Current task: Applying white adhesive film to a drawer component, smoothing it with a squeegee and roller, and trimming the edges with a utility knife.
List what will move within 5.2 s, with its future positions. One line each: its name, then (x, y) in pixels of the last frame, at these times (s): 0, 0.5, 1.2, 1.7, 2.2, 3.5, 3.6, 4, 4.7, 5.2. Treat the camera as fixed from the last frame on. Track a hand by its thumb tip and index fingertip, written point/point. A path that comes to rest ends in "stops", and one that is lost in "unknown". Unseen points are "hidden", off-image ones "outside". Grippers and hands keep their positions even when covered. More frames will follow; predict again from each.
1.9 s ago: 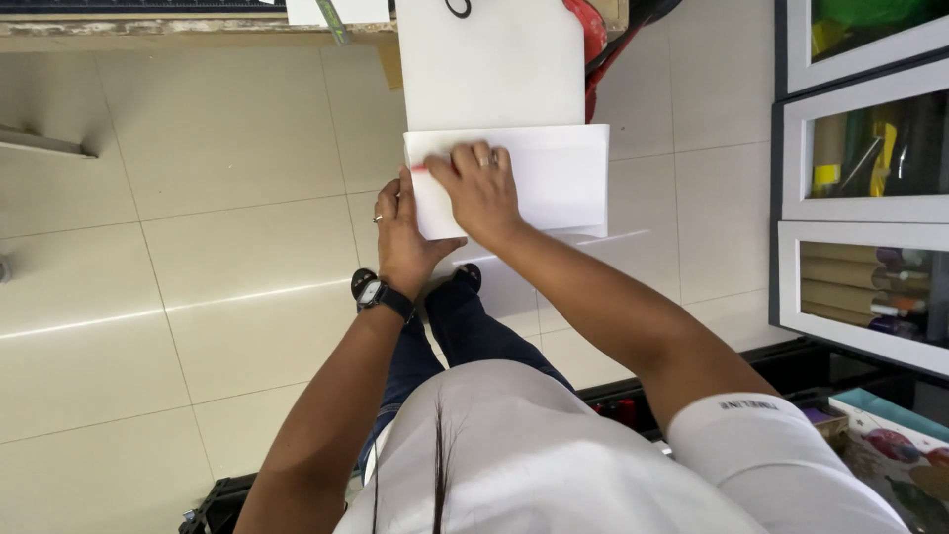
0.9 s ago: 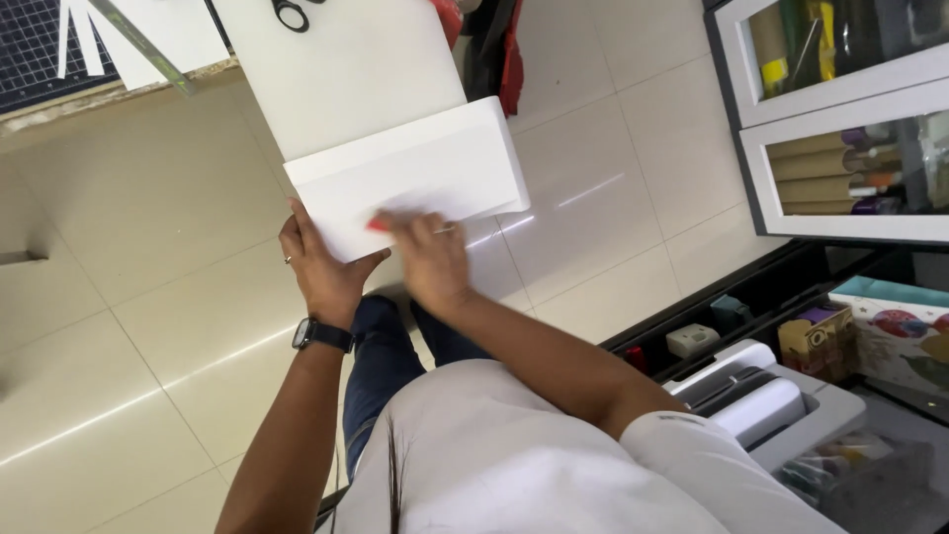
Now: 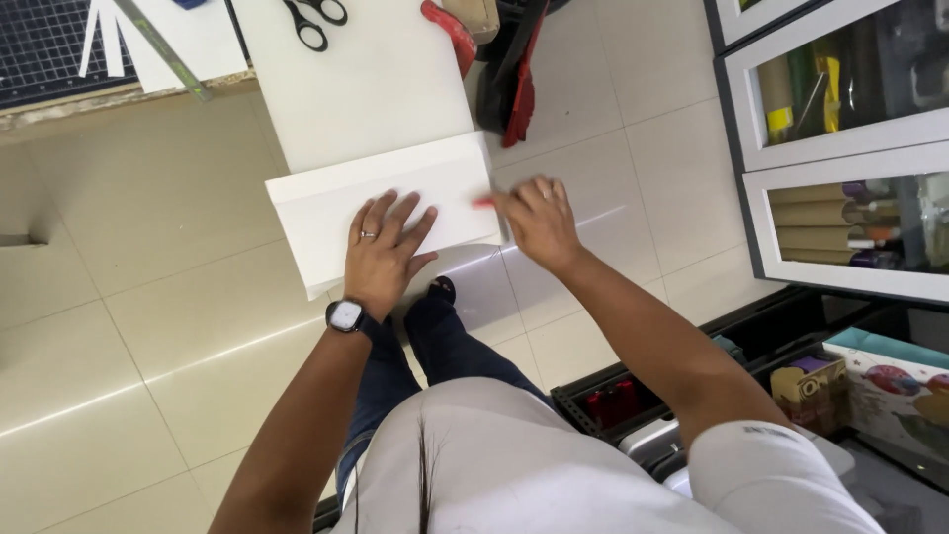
white-covered cardboard drawer box: (383, 209) (382, 211) (381, 213) (380, 210) (380, 209) (404, 219) (414, 239) (377, 384) outside outside
red plastic squeegee: (485, 202) (472, 128) (485, 174) (485, 163) (488, 164) (415, 57) stops
left hand: (439, 252)/(438, 209) (441, 250)/(441, 208) (477, 238)/(480, 180) (477, 233)/(481, 180) (475, 237)/(479, 181) (336, 234)/(288, 218) (343, 253)/(299, 236) (244, 418)/(254, 395) outside outside
right hand: (502, 206)/(491, 195) (489, 135)/(475, 115) (499, 185)/(493, 153) (504, 176)/(491, 142) (507, 176)/(491, 143) (467, 168)/(458, 169) (474, 187)/(463, 187) (432, 351)/(415, 351) outside outside

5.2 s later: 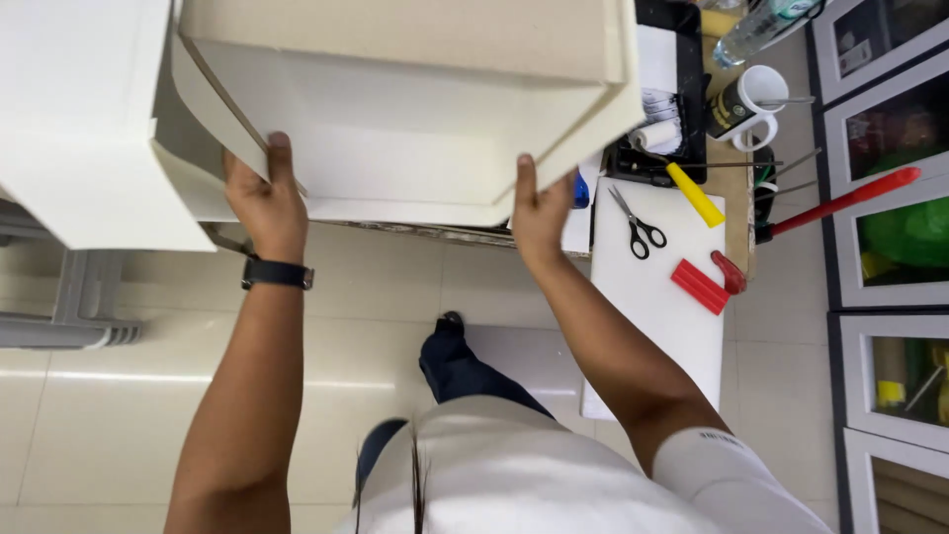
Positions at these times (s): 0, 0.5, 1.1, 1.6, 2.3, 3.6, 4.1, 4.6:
white-covered cardboard drawer box: (408, 96) (362, 49) outside (409, 2) outside (485, 7) stops
metal L-square ruler: hidden hidden (530, 215) outside (487, 101) (462, 123) stops
blue utility knife: (580, 191) (580, 191) (580, 191) (580, 191) (580, 191) (580, 191) (602, 249) (520, 165)
rectangular white film offcut: hidden hidden outside outside (626, 11) (601, 101) stops
left hand: (274, 136)/(257, 110) (391, 37)/outside (416, 53)/outside (412, 65)/outside outside (475, 105)/(467, 26) stops
right hand: (524, 163)/(540, 138) (480, 133)/(498, 104) (536, 235)/(545, 217) (653, 49)/(677, 14) (507, 243)/(517, 218) (570, 192)/(616, 159) (591, 252)/(631, 237) (532, 165)/(536, 149)

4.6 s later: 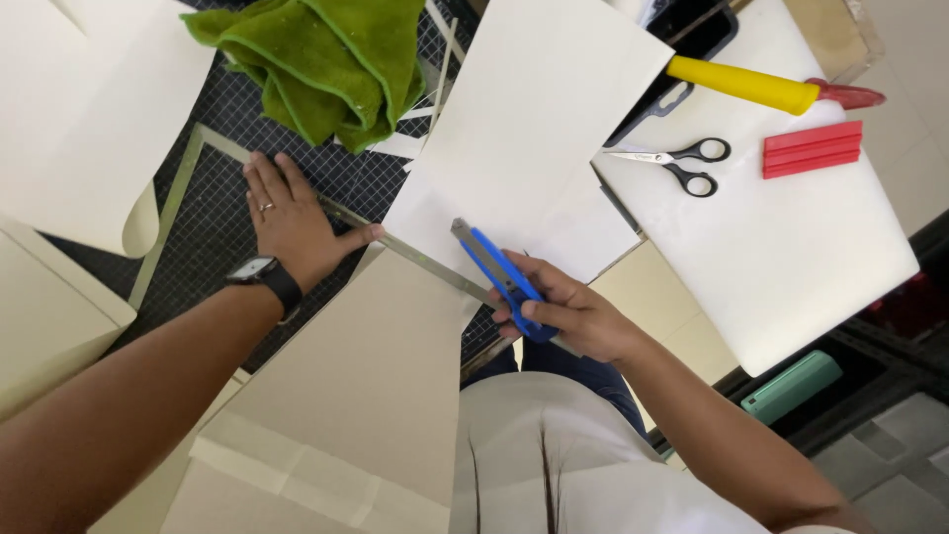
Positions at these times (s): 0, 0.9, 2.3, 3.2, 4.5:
white-covered cardboard drawer box: (341, 415) (341, 415) outside (281, 445) (297, 430)
metal L-square ruler: (385, 240) (378, 237) (466, 248) stops
blue utility knife: (501, 277) (438, 256) (471, 180) (597, 206) (491, 297)
left hand: (386, 231)/(279, 157) (381, 241)/(285, 159) (551, 259)/(486, 188) (448, 290)/(414, 269) (447, 289)/(414, 268)
right hand: (524, 308)/(503, 257) (468, 286)/(438, 252) (488, 214)/(487, 178) (596, 253)/(612, 229) (534, 346)/(493, 315)

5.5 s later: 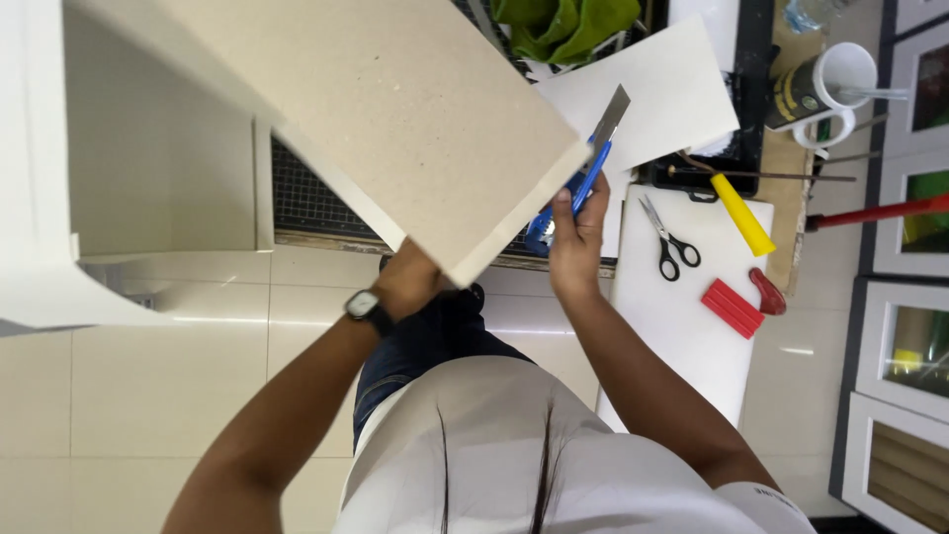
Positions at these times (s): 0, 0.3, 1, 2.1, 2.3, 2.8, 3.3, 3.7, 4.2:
white-covered cardboard drawer box: (385, 111) (360, 126) (325, 98) (328, 98) (330, 98) (331, 95) (319, 80) (356, 51) (429, 124)
blue utility knife: (581, 181) (469, 193) (396, 239) (395, 236) (396, 236) (395, 235) (420, 252) (568, 217) (582, 254)
left hand: (457, 255)/(453, 242) (387, 271)/(279, 204) (361, 183)/(192, 117) (364, 185)/(194, 118) (365, 185)/(195, 118) (369, 187)/(201, 120) (362, 185)/(196, 120) (368, 116)/outside (348, 164)/(306, 25)
right hand: (567, 191)/(592, 162) (457, 205)/(472, 174) (425, 270)/(402, 239) (423, 272)/(399, 236) (424, 272)/(400, 236) (423, 272)/(396, 236) (441, 280)/(414, 240) (554, 231)/(583, 181) (566, 266)/(595, 226)

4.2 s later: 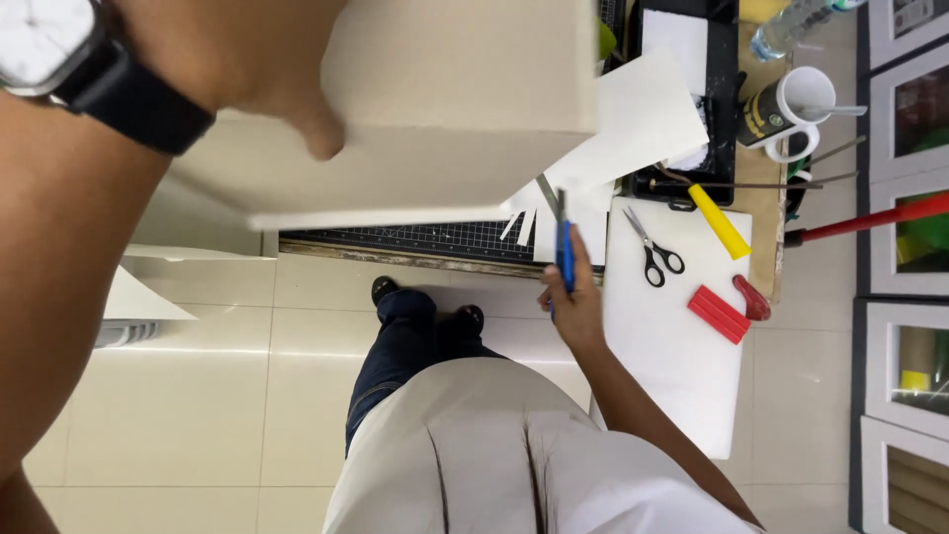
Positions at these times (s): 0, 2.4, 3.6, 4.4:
white-covered cardboard drawer box: (415, 119) (430, 151) (321, 103) (329, 105)
blue utility knife: (565, 255) (526, 221) (398, 221) hidden
right hand: (550, 266)/(577, 229) (499, 228)/(525, 200) (423, 250)/(394, 217) (433, 252)/(381, 214)

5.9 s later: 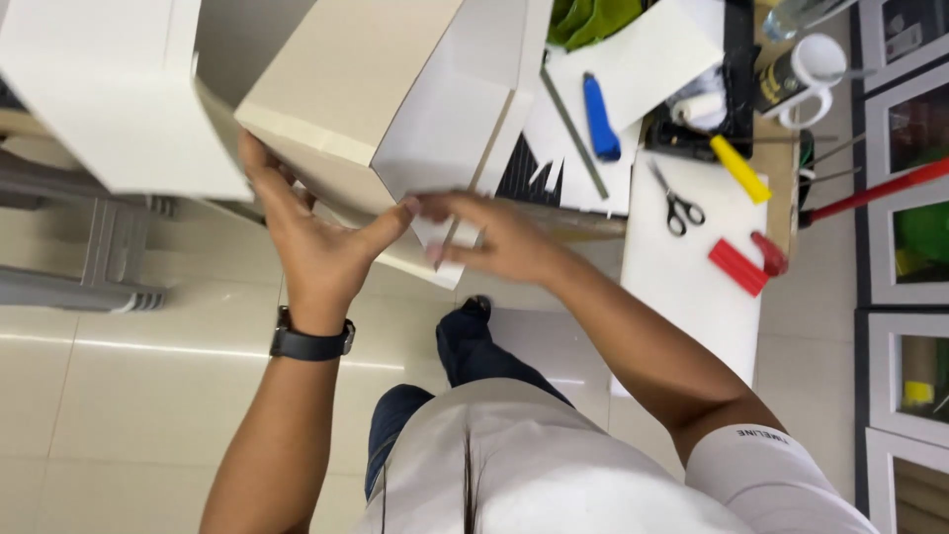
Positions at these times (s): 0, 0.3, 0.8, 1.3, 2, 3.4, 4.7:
white-covered cardboard drawer box: (393, 119) (352, 371) (457, 473) (631, 461) (699, 381) (671, 369) (697, 380)
thin dark glue brush: (734, 139) hidden hidden hidden hidden (795, 76) (893, 416)
left hand: (410, 208)/(244, 130) (364, 469)/(132, 420) (438, 530)/(413, 417) (589, 493)/(667, 460) (671, 419)/(718, 353) (703, 406)/(749, 370) (774, 409)/(810, 405)
right hand: (431, 253)/(416, 197) (342, 516)/(373, 495) (482, 493)/(474, 463) (669, 474)/(651, 450) (794, 315)/(787, 303) (805, 62)/(795, 73) (888, 399)/(866, 401)

